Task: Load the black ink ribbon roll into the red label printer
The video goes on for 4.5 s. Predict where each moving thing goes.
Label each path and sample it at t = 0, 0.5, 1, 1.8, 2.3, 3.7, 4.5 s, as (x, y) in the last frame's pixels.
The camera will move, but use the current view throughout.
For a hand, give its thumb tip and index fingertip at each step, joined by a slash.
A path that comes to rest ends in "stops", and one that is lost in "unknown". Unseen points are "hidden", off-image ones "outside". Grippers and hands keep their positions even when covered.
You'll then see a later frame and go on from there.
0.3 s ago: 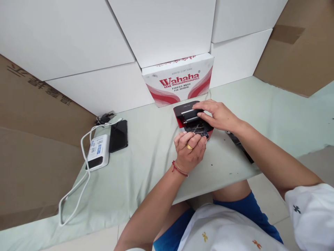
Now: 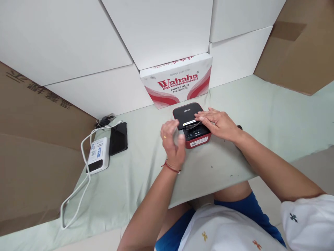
black ink ribbon roll, shorter tail: (196, 130) (195, 131) (193, 131) (196, 119) (221, 149) stops
black ink ribbon roll, longer tail: (240, 129) (240, 129) (240, 129) (240, 129) (240, 142) (199, 125) (201, 129)
left hand: (182, 134)/(180, 123) (180, 129)/(167, 111) (184, 129)/(165, 113) (182, 129)/(174, 114) (183, 130)/(173, 114) (184, 127)/(173, 109) (183, 128)/(171, 109)
right hand: (199, 120)/(193, 122) (202, 121)/(193, 122) (202, 138)/(196, 138) (195, 118)/(192, 114) (227, 127)/(222, 124) (195, 119)/(191, 118) (183, 102)/(181, 93)

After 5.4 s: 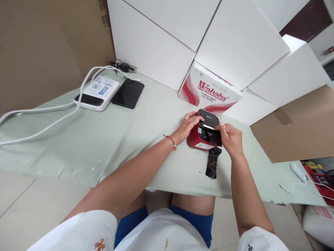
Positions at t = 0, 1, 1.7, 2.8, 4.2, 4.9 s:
red label printer with black lid: (204, 130) (204, 127) (205, 127) (205, 127) (204, 124) (203, 123)
black ink ribbon roll, shorter tail: (212, 162) (212, 162) (212, 162) (212, 162) hidden (215, 140)
black ink ribbon roll, longer tail: (213, 137) (211, 138) (212, 130) (232, 150) (223, 171) (223, 171)
left hand: (198, 120)/(205, 120) (198, 130)/(200, 108) (199, 129)/(198, 111) (198, 129)/(198, 112) (206, 137)/(211, 119) (208, 146)/(220, 137)
right hand: (220, 122)/(214, 130) (217, 138)/(212, 136) (211, 127)/(211, 121) (232, 149)/(225, 142) (232, 94)/(231, 91) (217, 142)/(212, 143)

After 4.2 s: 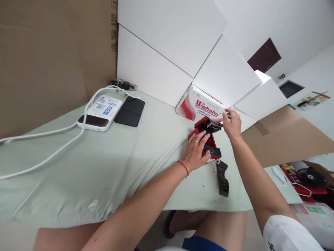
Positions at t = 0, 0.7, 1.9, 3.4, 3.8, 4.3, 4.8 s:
red label printer with black lid: (206, 139) (205, 139) (207, 147) (205, 144) stops
black ink ribbon roll, shorter tail: hidden (218, 154) (208, 151) (233, 165) (218, 188) stops
black ink ribbon roll, longer tail: (222, 176) (222, 176) (222, 176) (222, 176) (221, 174) (225, 154) (210, 149)
left hand: (208, 151)/(212, 134) (212, 160)/(222, 151) (201, 142)/(205, 136) (197, 142)/(197, 129) stops
right hand: (226, 113)/(225, 110) (219, 155)/(215, 157) (214, 150)/(208, 144) (235, 161)/(230, 158) (222, 168)/(216, 160) (229, 150)/(221, 144) (201, 146)/(200, 144)

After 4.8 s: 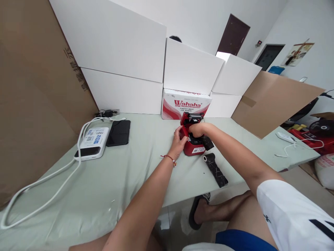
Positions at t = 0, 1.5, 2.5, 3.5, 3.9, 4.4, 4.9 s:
black ink ribbon roll, shorter tail: (214, 169) (214, 169) (214, 169) (214, 169) (213, 168) (201, 137) (198, 137)
black ink ribbon roll, longer tail: (201, 139) (200, 140) (199, 139) (225, 151) (227, 163) stops
right hand: (192, 139)/(191, 137) (210, 136)/(201, 137) (199, 132)/(203, 141) (224, 144)/(221, 143) (212, 161)/(206, 157) (201, 132)/(197, 129) (194, 136)/(191, 136)

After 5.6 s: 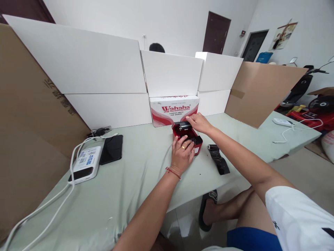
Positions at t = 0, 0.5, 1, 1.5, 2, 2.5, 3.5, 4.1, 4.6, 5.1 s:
black ink ribbon roll, shorter tail: (194, 141) (193, 143) (188, 140) (188, 140) (187, 140) (189, 140) (225, 160) stops
black ink ribbon roll, longer tail: (218, 158) (218, 158) (218, 158) (218, 158) (218, 158) (218, 158) (223, 154) (190, 141) (191, 142) (188, 135)
left hand: (195, 149)/(198, 144) (193, 149)/(194, 145) (178, 139)/(178, 133) (179, 140)/(167, 129) (182, 141)/(171, 127) (181, 140)/(175, 131) stops
right hand: (186, 118)/(186, 123) (194, 131)/(189, 137) (195, 134)/(189, 137) (196, 145)/(188, 150) (189, 141)/(196, 151) (187, 141)/(182, 138) (217, 150)/(212, 147) (190, 138)/(185, 137) (187, 139)/(185, 140) (189, 120)/(186, 120)

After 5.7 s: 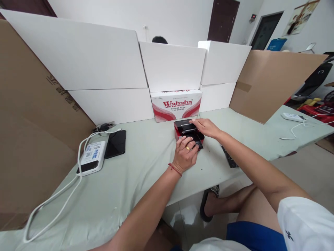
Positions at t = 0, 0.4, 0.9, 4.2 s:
black ink ribbon roll, shorter tail: (230, 158) (230, 158) (230, 158) (188, 139)
left hand: (199, 151)/(202, 149) (178, 136)/(180, 128) (182, 137)/(171, 123) (181, 135)/(176, 124)
right hand: (191, 119)/(188, 125) (195, 128)/(190, 131) (196, 132)/(190, 130) (191, 136)/(186, 134)

